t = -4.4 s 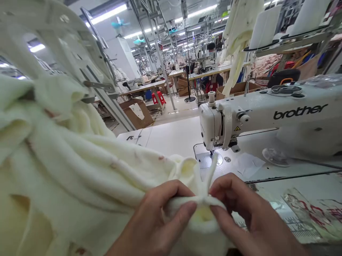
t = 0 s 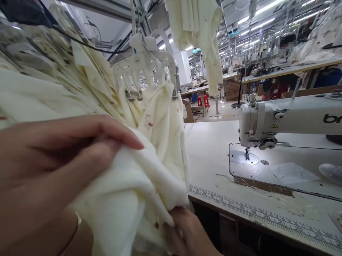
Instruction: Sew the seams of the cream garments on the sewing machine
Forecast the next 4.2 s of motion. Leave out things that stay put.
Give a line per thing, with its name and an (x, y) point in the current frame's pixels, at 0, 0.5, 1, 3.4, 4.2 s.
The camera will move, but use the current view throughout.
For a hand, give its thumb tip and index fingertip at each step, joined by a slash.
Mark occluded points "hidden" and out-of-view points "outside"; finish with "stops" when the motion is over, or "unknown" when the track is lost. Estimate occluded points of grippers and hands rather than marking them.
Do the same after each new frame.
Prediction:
cream printed garment: (142, 171) (190, 176) (188, 162) (194, 144) (203, 145)
right hand: (172, 224)/(166, 223) (245, 133)/(239, 132) (213, 202)/(215, 187) (271, 196)/(269, 197) (266, 183)/(270, 182)

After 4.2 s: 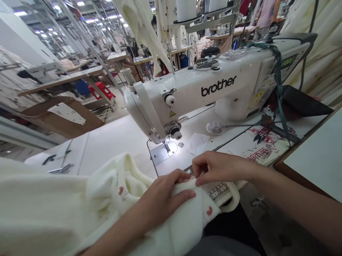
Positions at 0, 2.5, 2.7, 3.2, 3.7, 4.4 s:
cream printed garment: (96, 206) (69, 206) (67, 204) (64, 207) (67, 198) (74, 195)
left hand: (192, 191)/(190, 184) (160, 151)/(155, 153) (160, 151)/(153, 153) (161, 151)/(160, 155) stops
right hand: (197, 186)/(199, 182) (182, 146)/(178, 147) (184, 163)/(175, 168) (186, 152)/(180, 162) (179, 171)/(169, 178) (180, 163)/(175, 173)

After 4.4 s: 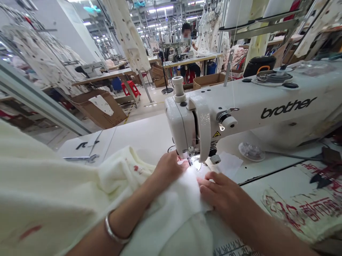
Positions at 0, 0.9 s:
cream printed garment: (99, 196) (95, 188)
left hand: (183, 163)/(183, 166) (176, 158)/(178, 157)
right hand: (209, 188)/(201, 197) (198, 183)/(189, 185)

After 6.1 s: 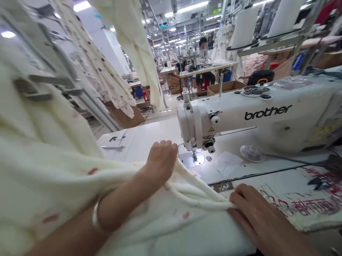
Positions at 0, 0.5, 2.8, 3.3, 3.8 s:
cream printed garment: (91, 185) (143, 171) (131, 167) (128, 170) (125, 172)
left hand: (178, 159)/(176, 159) (189, 192)/(187, 194) (189, 158)/(185, 159) unknown
right hand: (229, 202)/(228, 206) (239, 223)/(236, 229) unknown

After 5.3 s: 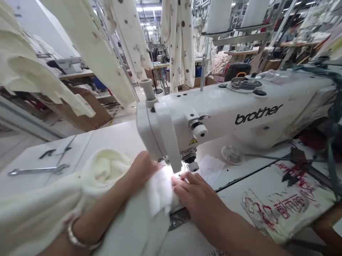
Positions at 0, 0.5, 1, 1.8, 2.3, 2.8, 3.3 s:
cream printed garment: (88, 192) (36, 227) hidden hidden hidden outside (54, 220)

